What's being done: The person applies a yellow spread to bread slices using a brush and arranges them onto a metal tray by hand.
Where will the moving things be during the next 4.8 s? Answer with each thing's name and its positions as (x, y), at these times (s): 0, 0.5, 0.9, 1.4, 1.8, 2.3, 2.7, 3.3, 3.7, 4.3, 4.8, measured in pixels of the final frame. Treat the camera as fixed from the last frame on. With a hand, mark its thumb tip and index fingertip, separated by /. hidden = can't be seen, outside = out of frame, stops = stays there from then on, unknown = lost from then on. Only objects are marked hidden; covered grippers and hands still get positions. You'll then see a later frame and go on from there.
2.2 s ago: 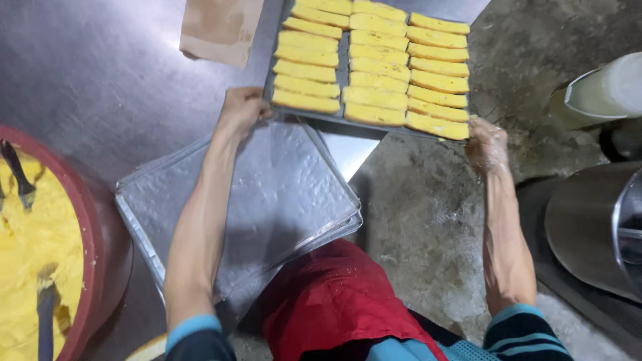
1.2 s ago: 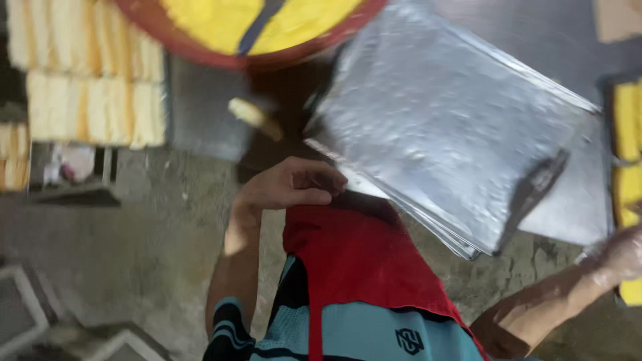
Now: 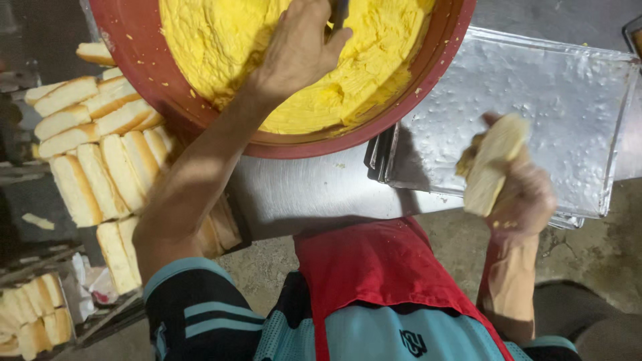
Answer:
blue-handled brush: (339, 12) (319, 53) (384, 123) (390, 34) (393, 69) (396, 101) (428, 198) (435, 242) (396, 156) (344, 39) (426, 83)
bread slice: (495, 165) (422, 91) (410, 95) (425, 93) (434, 89) (463, 66) (462, 92) (427, 101) (486, 142) (487, 117) (457, 95)
left hand: (352, 36)/(332, 23) (294, 47)/(294, 30) (397, 139)/(412, 122) (391, 33)/(397, 15) unknown
right hand: (489, 168)/(468, 135) (450, 68)/(414, 50) (441, 57)/(410, 32) (444, 60)/(418, 33) (455, 58)/(426, 38) (495, 42)/(455, 21) (503, 55)/(464, 43) (452, 68)/(416, 61) (531, 108)/(467, 95) (523, 104)/(493, 80) (487, 72)/(453, 45)

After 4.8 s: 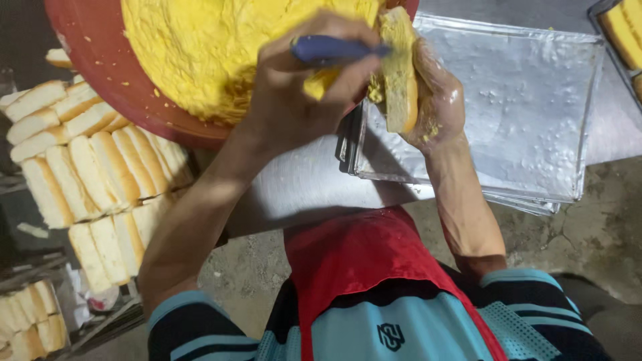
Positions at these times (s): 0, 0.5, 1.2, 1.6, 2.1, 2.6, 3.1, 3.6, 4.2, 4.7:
blue-handled brush: (351, 50) (386, 154) (297, 21) (303, 21) (382, 18) outside (386, 77) (408, 31) (430, 168) (414, 151)
bread slice: (399, 70) (398, 64) (427, 82) (433, 94) (415, 87) (419, 90) (427, 87) (424, 87) (456, 85) (439, 89)
left hand: (378, 88)/(383, 70) (390, 127)/(398, 118) (313, 30)/(305, 14) (298, 7)/(296, 0) (386, 44)/(393, 36) outside (401, 105)/(404, 90) (426, 29)/(425, 7) (427, 173)/(444, 152) (423, 156)/(424, 146)
right hand: (427, 48)/(395, 25) (428, 46)/(400, 38) (481, 43)/(415, 48) (491, 53)/(423, 51) (466, 41)/(400, 47) (439, 62)/(403, 45) (447, 62)/(425, 43) (426, 79)/(428, 52) (473, 68)/(474, 49) (467, 61)/(444, 55)

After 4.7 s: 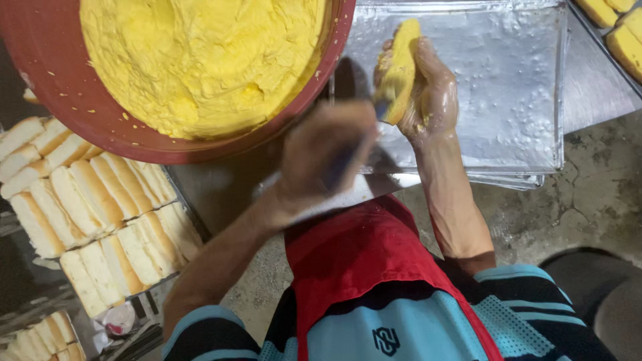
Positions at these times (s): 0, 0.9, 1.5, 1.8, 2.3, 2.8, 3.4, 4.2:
blue-handled brush: (361, 135) (300, 149) (219, 206) (174, 252) outside outside outside outside
bread slice: (399, 70) (551, 13) (473, 45) stops
bunch of bread slices: hidden hidden hidden hidden (54, 231) (46, 198) (50, 199) (40, 224)
left hand: (371, 140)/(369, 129) (316, 150)/(310, 131) (237, 197)/(226, 191) (184, 244)/(171, 240) outside outside outside/(57, 358) outside
right hand: (420, 39)/(397, 35) (495, 33)/(493, 12) (518, 5)/outside (362, 22)/outside (72, 220)/(7, 256) (70, 178)/(28, 205) (54, 174)/(45, 185) (71, 185)/(24, 205)

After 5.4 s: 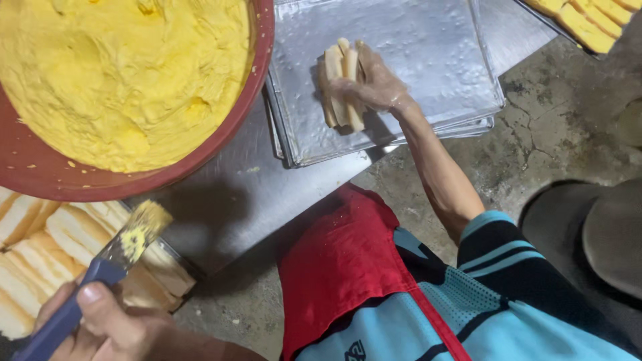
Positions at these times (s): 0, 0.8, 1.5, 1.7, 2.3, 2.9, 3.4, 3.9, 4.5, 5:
blue-handled brush: (95, 281) (117, 109) (230, 28) (203, 36) outside (219, 9) (220, 40) (282, 24) outside (245, 59)
bunch of bread slices: (342, 86) (343, 106) stops
bread slice: hidden (461, 29) (420, 34) (390, 47) (328, 55) (389, 44) (373, 35) (335, 44) (339, 59) (356, 47)
left hand: (87, 292)/(75, 290) (130, 94)/(127, 94) (244, 33)/(250, 38) (204, 27)/(212, 27) outside (241, 15)/(229, 16) (238, 44)/(244, 37) (304, 49)/(303, 29) (302, 5)/outside (282, 63)/(270, 46)
right hand: (334, 89)/(357, 40) (478, 16)/(451, 13) (450, 13)/(421, 0) (411, 19)/(379, 8) (347, 33)/(318, 31) (411, 12)/(372, 14) (398, 9)/(365, 2) (357, 18)/(329, 13) (361, 32)/(336, 26) (387, 7)/(346, 9)

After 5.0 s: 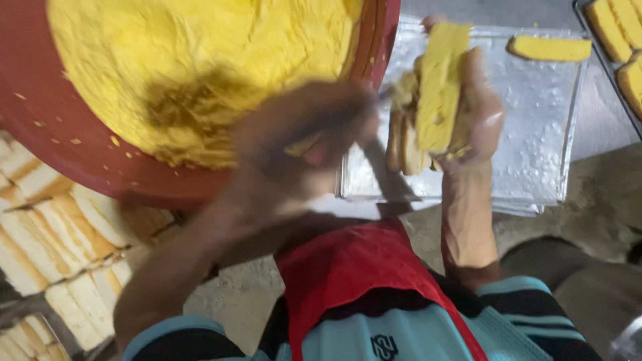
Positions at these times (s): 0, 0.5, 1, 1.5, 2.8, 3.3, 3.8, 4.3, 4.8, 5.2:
blue-handled brush: (336, 120) (314, 87) (283, 73) outside (391, 149) (438, 161) (448, 116) (459, 68) (448, 89) (455, 139)
bread slice: (441, 88) (472, 83) (429, 103) (431, 98) (450, 72) (451, 73) (455, 94) (466, 102) stops
left hand: (378, 130)/(372, 113) (323, 97)/(315, 96) (313, 85)/(311, 63) (426, 47)/(425, 39) (415, 144)/(416, 126) (462, 139)/(471, 125) unknown
right hand: (493, 54)/(441, 43) (502, 74)/(480, 61) (473, 68)/(437, 38) (467, 60)/(424, 43) (503, 34)/(454, 32) (511, 36)/(454, 13) (472, 76)/(443, 46) (482, 87)/(475, 49) (488, 87)/(468, 59) (504, 81)/(477, 68)

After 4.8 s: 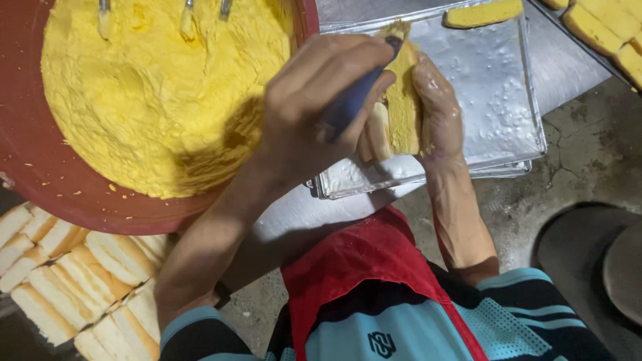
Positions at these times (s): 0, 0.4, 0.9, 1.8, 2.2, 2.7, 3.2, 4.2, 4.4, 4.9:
blue-handled brush: (363, 85) (377, 130) (308, 143) (185, 181) (146, 197) (163, 129) (257, 75) (342, 176) (287, 47) (238, 52)
bread slice: (402, 97) (413, 92) (467, 57) (472, 38) stops
bread slice: (395, 131) (395, 131) (395, 131) (395, 131) (384, 117) (420, 110) (425, 102) (343, 101) (341, 107) (377, 105)
left hand: (394, 106)/(395, 83) (393, 150)/(401, 136) (328, 142)/(326, 126) (214, 173)/(200, 162) (159, 186)/(144, 177) (190, 126)/(184, 121) (271, 79)/(274, 79) (356, 146)/(358, 137) (323, 87)/(325, 72) (257, 50)/(251, 50)
right hand: (422, 70)/(398, 49) (445, 60)/(417, 54) (458, 77)/(442, 38) (415, 99)/(425, 79) (376, 128)/(385, 94) (432, 100)/(426, 88) (477, 76)/(447, 64) (381, 62)/(350, 58) (378, 69)/(352, 64) (428, 72)/(395, 65)

